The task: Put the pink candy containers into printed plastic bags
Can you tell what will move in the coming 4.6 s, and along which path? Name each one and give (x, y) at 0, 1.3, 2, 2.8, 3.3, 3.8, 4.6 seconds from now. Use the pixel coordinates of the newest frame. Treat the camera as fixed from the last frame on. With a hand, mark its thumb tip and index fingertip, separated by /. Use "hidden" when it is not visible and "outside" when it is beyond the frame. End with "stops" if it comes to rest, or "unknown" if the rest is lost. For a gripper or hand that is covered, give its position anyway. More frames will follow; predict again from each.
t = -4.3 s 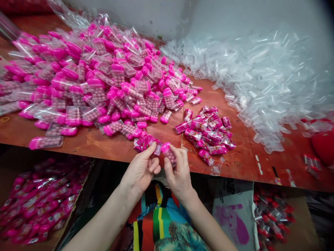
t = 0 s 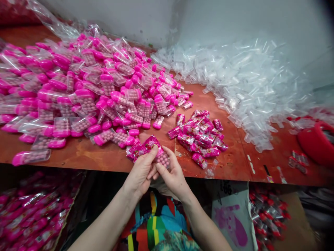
pink-capped candy container: (162, 158) (165, 157) (168, 159) (169, 163) (166, 158) (173, 153) hidden
printed pink plastic bag: (153, 145) (162, 154) (166, 157) (168, 161) (165, 156) (173, 153) hidden
pink-capped candy container: (159, 122) (159, 122) (159, 122) (159, 122) (159, 122) (159, 122) (155, 128)
left hand: (159, 148)/(159, 163) (167, 157)/(166, 168) (166, 159)/(160, 152) (163, 158)/(164, 162) (169, 158)/(170, 165) (171, 160)/(174, 160) (140, 163)/(143, 153)
right hand: (158, 165)/(162, 148) (165, 164)/(165, 151) (174, 161)/(168, 153) (175, 164)/(169, 156) (172, 168)/(171, 153) (180, 162)/(180, 150) (158, 129)/(154, 125)

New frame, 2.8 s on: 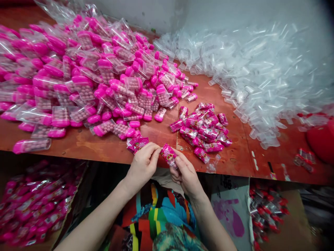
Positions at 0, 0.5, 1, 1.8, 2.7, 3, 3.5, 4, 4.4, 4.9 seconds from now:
pink-capped candy container: (170, 156) (166, 151) (175, 147) hidden hidden (183, 143) stops
printed pink plastic bag: (169, 155) (165, 149) (174, 146) hidden hidden (183, 143) stops
pink-capped candy container: (160, 114) (160, 114) (160, 114) (156, 120) (172, 147) (171, 148) (172, 148) (164, 165) (167, 161) (168, 160)
printed pink plastic bag: hidden hidden hidden (140, 146) (154, 153) (157, 158) (154, 154) (150, 148) (153, 150) (155, 149)
left hand: (163, 151)/(164, 155) (170, 151)/(170, 158) (172, 154)/(175, 153) (140, 155)/(143, 146) (156, 153)/(147, 164) (161, 158)/(149, 170) (155, 152)/(154, 161) (151, 146)/(148, 157) stops
right hand: (176, 157)/(170, 150) (172, 161)/(172, 147) (181, 156)/(181, 143) (159, 122)/(155, 118) (160, 151)/(166, 147) (160, 150)/(165, 145) (162, 152)/(166, 147) (166, 161)/(166, 154) (169, 156)/(169, 151) (169, 158)/(169, 150)

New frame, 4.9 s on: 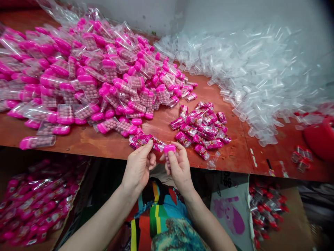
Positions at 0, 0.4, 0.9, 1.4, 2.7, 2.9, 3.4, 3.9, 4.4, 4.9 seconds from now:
pink-capped candy container: (170, 153) (166, 157) (167, 155) (166, 154) (164, 149) (164, 145) hidden hidden hidden hidden
printed pink plastic bag: (157, 144) (157, 141) (156, 140) (157, 139) (164, 148) (165, 145) hidden hidden hidden hidden
pink-capped candy container: (149, 112) (149, 112) (149, 112) (149, 112) (149, 112) (149, 112) (149, 112) (156, 129) (171, 137) (172, 143)
printed pink plastic bag: hidden hidden hidden hidden hidden hidden hidden (144, 142) (154, 139) (157, 144)
left hand: (155, 141)/(152, 153) (160, 143)/(160, 159) (163, 145)/(157, 161) (161, 145)/(160, 158) (169, 152)/(168, 161) (168, 148)/(168, 160) (146, 150)/(152, 140) (142, 153)/(149, 145) (152, 149)/(152, 137) (158, 144)/(153, 155)
right hand: (170, 152)/(170, 145) (167, 152)/(166, 144) (163, 160)/(168, 142) (162, 161)/(166, 144) (166, 158)/(165, 145) (166, 153)/(165, 143) (175, 123)/(174, 116) (156, 129)/(155, 126) (159, 139)/(163, 137) (159, 145)/(164, 136)

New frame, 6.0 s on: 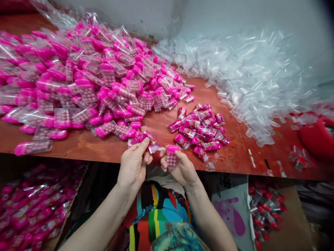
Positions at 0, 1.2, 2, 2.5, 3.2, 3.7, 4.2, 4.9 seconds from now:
pink-capped candy container: (172, 155) (164, 158) (165, 157) (167, 156) (164, 150) (165, 155) (165, 148) (184, 137)
printed pink plastic bag: (151, 142) (153, 142) (157, 141) (158, 143) (159, 140) (157, 142) (164, 145) (183, 136)
left hand: (152, 139)/(147, 149) (156, 140)/(152, 151) (162, 146)/(160, 155) (166, 150)/(164, 159) (167, 151)/(168, 156) (165, 147)/(165, 155) (170, 152)/(169, 162) (173, 160)/(174, 157)
right hand: (175, 151)/(166, 153) (164, 157)/(167, 147) (162, 160)/(167, 147) (165, 157)/(166, 146) (167, 158)/(168, 147) (165, 162)/(168, 148) (171, 159)/(171, 147) (188, 143)/(190, 134)

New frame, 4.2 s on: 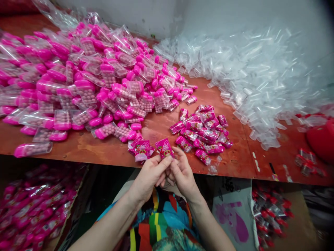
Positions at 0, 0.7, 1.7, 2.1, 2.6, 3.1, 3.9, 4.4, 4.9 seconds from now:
pink-capped candy container: (166, 151) (185, 140) hidden hidden hidden hidden hidden hidden hidden
printed pink plastic bag: (164, 149) (184, 139) hidden hidden hidden hidden hidden hidden hidden
pink-capped candy container: hidden hidden hidden hidden hidden (137, 113) (157, 141) (158, 146) (157, 147)
printed pink plastic bag: hidden hidden (147, 146) (142, 145) (137, 135) (128, 131) (140, 131) (145, 132) (146, 131)
left hand: (171, 156)/(170, 166) (174, 164)/(174, 160) (148, 150)/(143, 139) (146, 142)/(141, 152) (139, 135)/(136, 148) (129, 128)/(124, 139) (142, 127)/(138, 136) (147, 129)/(144, 140) (151, 133)/(150, 143)
right hand: (172, 163)/(172, 150) (190, 147)/(192, 137) (155, 141)/(154, 142) (148, 140)/(147, 137) (144, 132)/(141, 136) (137, 116)/(140, 114) (161, 144)/(161, 140) (157, 151)/(155, 142) (155, 154)/(153, 146)

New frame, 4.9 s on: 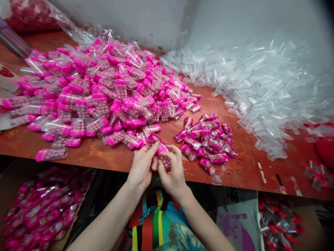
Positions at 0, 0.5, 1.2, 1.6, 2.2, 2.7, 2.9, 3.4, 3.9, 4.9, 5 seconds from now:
printed pink plastic bag: (154, 141) (153, 143) (155, 142) (159, 142) (160, 142) (157, 143) (158, 145) (157, 146) (159, 149) (167, 151) (167, 151)
left hand: (160, 143)/(158, 152) (162, 148)/(161, 158) (166, 149)/(164, 159) (165, 149)/(165, 159) (163, 148)/(166, 157) (159, 146)/(163, 160) (166, 150)/(164, 164) (166, 151)/(163, 165) (168, 156)/(165, 167) (171, 156)/(168, 167) (171, 157)/(170, 168)
right hand: (162, 162)/(161, 155) (164, 163)/(167, 150) (165, 158)/(167, 144) (167, 160)/(168, 145) (170, 158)/(170, 144) (168, 163)/(170, 147) (166, 166)/(171, 149) (165, 167)/(168, 149) (166, 166)/(168, 150) (170, 164)/(172, 148) (172, 162)/(171, 148)

